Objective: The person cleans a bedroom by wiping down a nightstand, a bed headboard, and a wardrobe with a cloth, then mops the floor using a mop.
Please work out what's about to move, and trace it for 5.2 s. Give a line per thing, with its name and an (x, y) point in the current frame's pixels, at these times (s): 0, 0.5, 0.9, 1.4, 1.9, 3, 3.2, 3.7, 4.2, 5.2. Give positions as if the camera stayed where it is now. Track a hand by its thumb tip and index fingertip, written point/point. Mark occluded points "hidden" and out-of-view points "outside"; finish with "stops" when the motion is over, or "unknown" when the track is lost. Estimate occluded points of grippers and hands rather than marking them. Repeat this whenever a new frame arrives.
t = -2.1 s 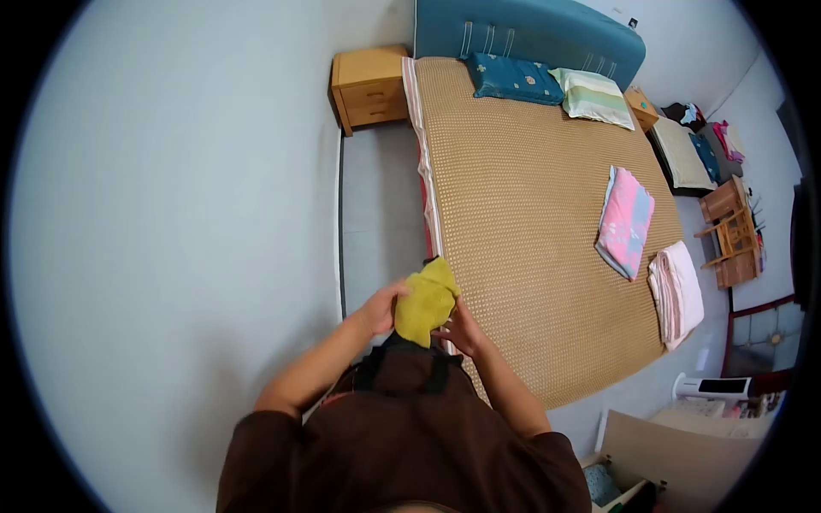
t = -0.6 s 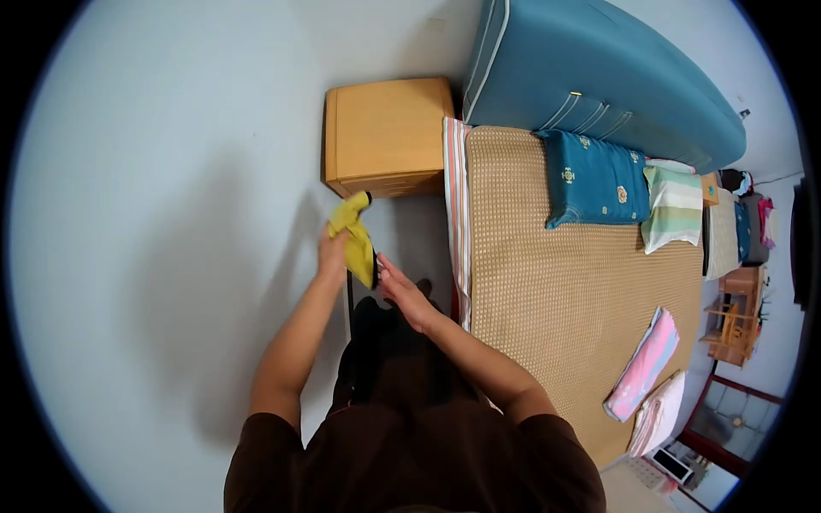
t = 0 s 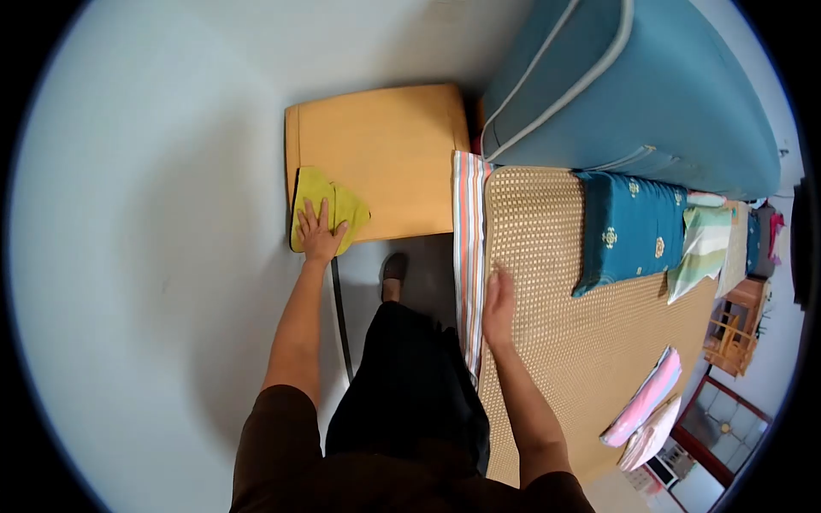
yellow and black cleaning cloth: (326, 208) (405, 126) (336, 198) (433, 144) (356, 246) (700, 248) (747, 131) outside (709, 21) (712, 45)
left hand: (348, 225)/(324, 198) (434, 152)/(424, 122) (356, 224)/(347, 198) (455, 170)/(452, 141) (353, 236)/(348, 224) (696, 267)/(696, 227) (738, 172)/(741, 132) outside outside outside
right hand: (492, 278)/(497, 263) (506, 130)/(541, 114) (494, 130)/(521, 111) (511, 142)/(524, 119) (574, 256)/(586, 229) (713, 259)/(689, 220) (764, 149)/(754, 122) outside outside (711, 67)/(712, 61)

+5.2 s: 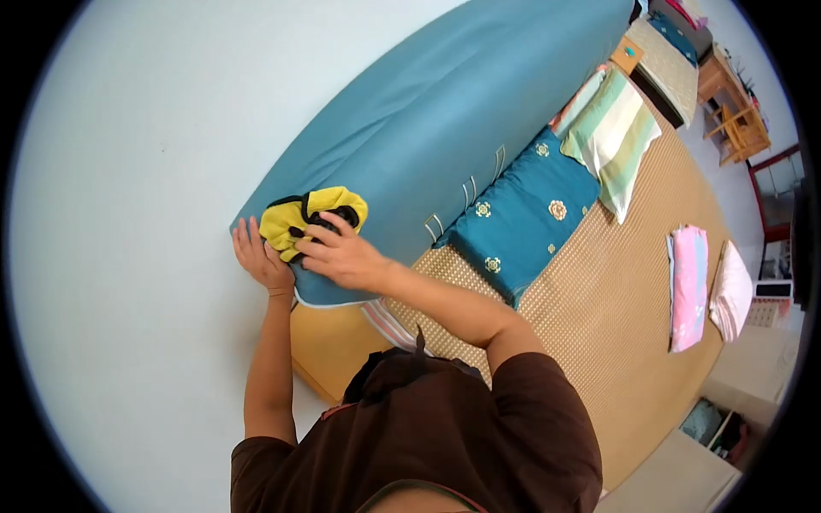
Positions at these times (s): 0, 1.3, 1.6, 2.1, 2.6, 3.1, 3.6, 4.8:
yellow and black cleaning cloth: (313, 221) (370, 171) (380, 143) (484, 13) (326, 130) (549, 50) (390, 217) (416, 250)
left hand: (266, 242)/(254, 219) (322, 218)/(306, 190) (320, 205)/(302, 182) stops
right hand: (318, 263)/(313, 260) (316, 218)/(324, 195) (354, 161)/(356, 155) outside/(486, 4) (316, 158)/(309, 143) (540, 44)/(545, 42) (392, 245)/(391, 239) (415, 239)/(411, 243)

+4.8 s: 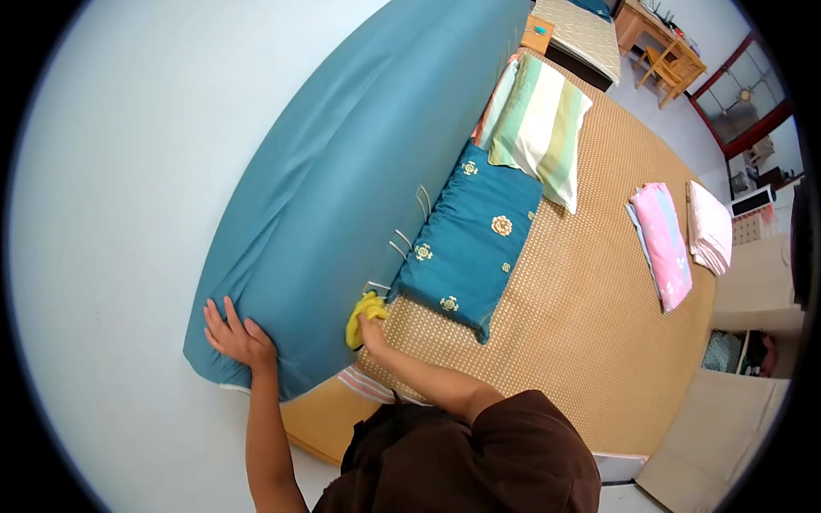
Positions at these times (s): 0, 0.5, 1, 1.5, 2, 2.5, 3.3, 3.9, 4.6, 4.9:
yellow and black cleaning cloth: (366, 317) (352, 239) (251, 450) (276, 398) (289, 451) (219, 385) (223, 370) (327, 384) (256, 373) (282, 321)
left hand: (244, 317)/(224, 297) (246, 315)/(225, 300) (220, 442)/(216, 427) (273, 443)/(282, 434) (275, 445)/(287, 435) (225, 395)/(209, 382) (240, 375)/(236, 362) (309, 375)/(314, 365) (245, 370)/(229, 356) (271, 299)/(268, 281)
right hand: (360, 308)/(359, 310) (339, 260)/(346, 248) (250, 461)/(243, 447) (292, 413)/(283, 406) (295, 456)/(286, 436) (229, 370)/(214, 353) (227, 368)/(215, 351) (227, 370)/(217, 354) (411, 434)/(417, 416) (457, 431)/(464, 418)

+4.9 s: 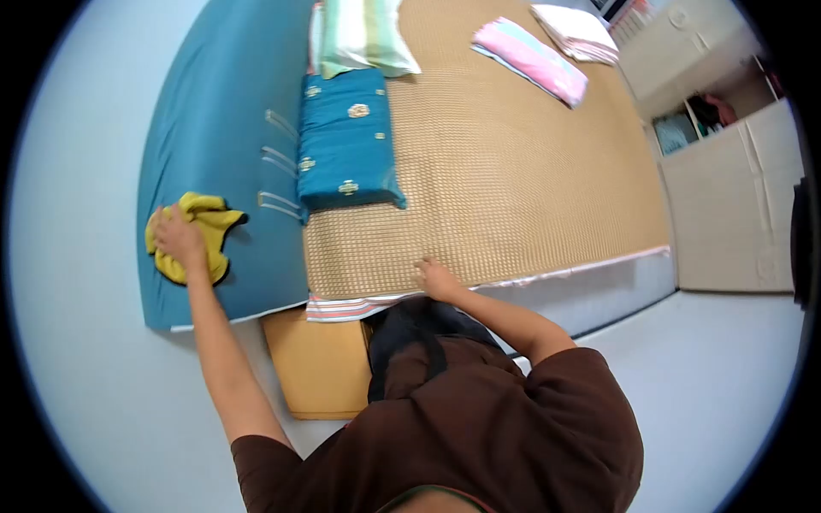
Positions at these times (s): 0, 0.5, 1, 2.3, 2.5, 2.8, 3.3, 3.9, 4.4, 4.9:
yellow and black cleaning cloth: (195, 237) (264, 294) (352, 278) (692, 293) (714, 287) (719, 290) (740, 268) (777, 266) (781, 250) (781, 213)
left hand: (179, 220)/(172, 206) (266, 284)/(263, 274) (351, 267)/(352, 258) (691, 274)/(680, 282) (719, 271)/(710, 285) (730, 277)/(726, 282) (750, 254)/(748, 251) (747, 226)/(745, 225) (748, 225)/(746, 224) (760, 209)/(759, 205)
right hand: (414, 279)/(414, 265) (442, 296)/(441, 285) (498, 332)/(500, 323) (710, 294)/(707, 287) (725, 290)/(722, 282) (719, 300)/(715, 297) (743, 274)/(740, 267) (778, 267)/(779, 270) (775, 245)/(779, 242) (778, 218)/(780, 210)

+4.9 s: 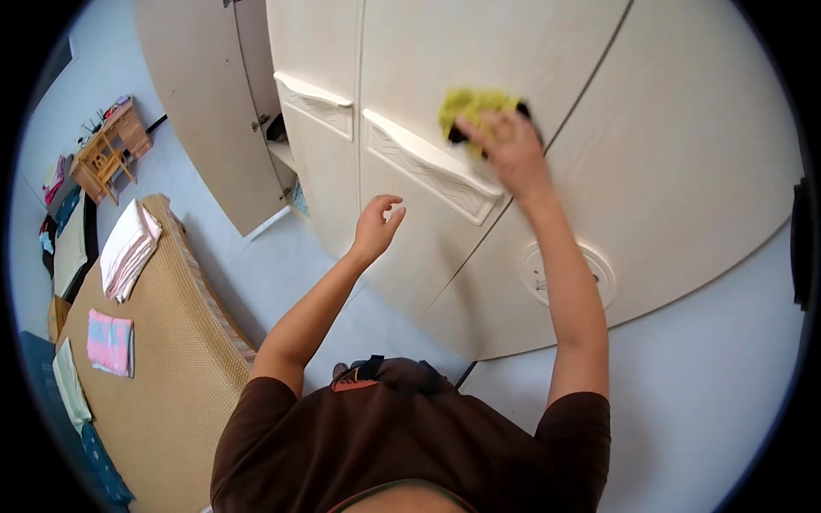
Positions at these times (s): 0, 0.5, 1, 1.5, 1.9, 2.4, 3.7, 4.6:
yellow and black cleaning cloth: (484, 121) (380, 131) (435, 243) (424, 261) (435, 278) (476, 297) (476, 334) (467, 355)
left hand: (402, 210)/(398, 201) (340, 260)/(340, 260) (313, 290)/(313, 292) (380, 280)/(376, 270) (415, 281)/(403, 261) (409, 288)/(404, 270) (409, 287)/(408, 272) (419, 291)/(415, 273)
right hand: (495, 143)/(462, 120) (376, 157)/(369, 152) (443, 259)/(438, 252) (426, 276)/(424, 273) (432, 288)/(432, 285) (473, 306)/(473, 299) (468, 334)/(475, 330) (469, 354)/(471, 355)

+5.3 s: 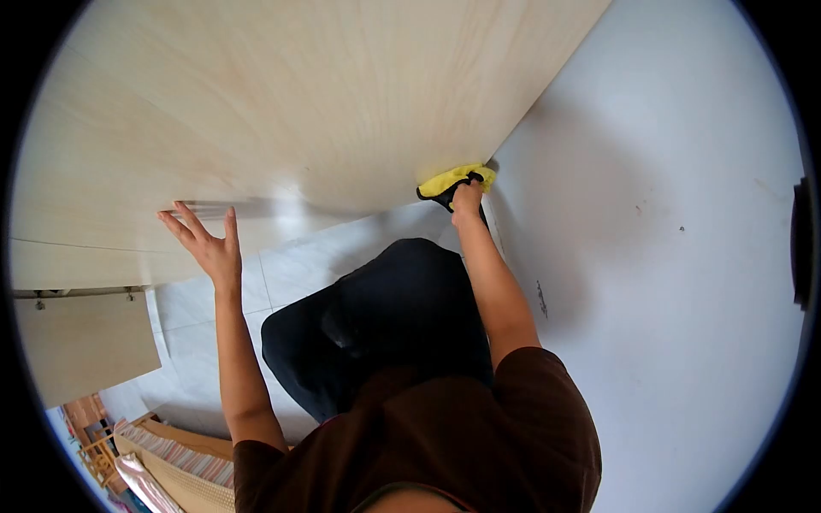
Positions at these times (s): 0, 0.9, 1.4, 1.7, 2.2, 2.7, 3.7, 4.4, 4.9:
yellow and black cleaning cloth: (455, 183) (458, 184) (527, 93) (184, 45) (299, 233) (140, 262) (268, 221) (257, 243) (281, 242)
left hand: (230, 208)/(177, 197) (229, 213)/(176, 199) (223, 220)/(172, 203) (213, 226)/(165, 209) (256, 279)/(239, 270) (135, 273)/(129, 256) (265, 214)/(272, 213) (247, 243)/(252, 236) (262, 244)/(270, 236)
right hand: (464, 184)/(467, 176) (469, 177)/(468, 172) (492, 95)/(518, 72) (199, 110)/(159, 73) (302, 241)/(295, 243) (151, 278)/(118, 250) unknown

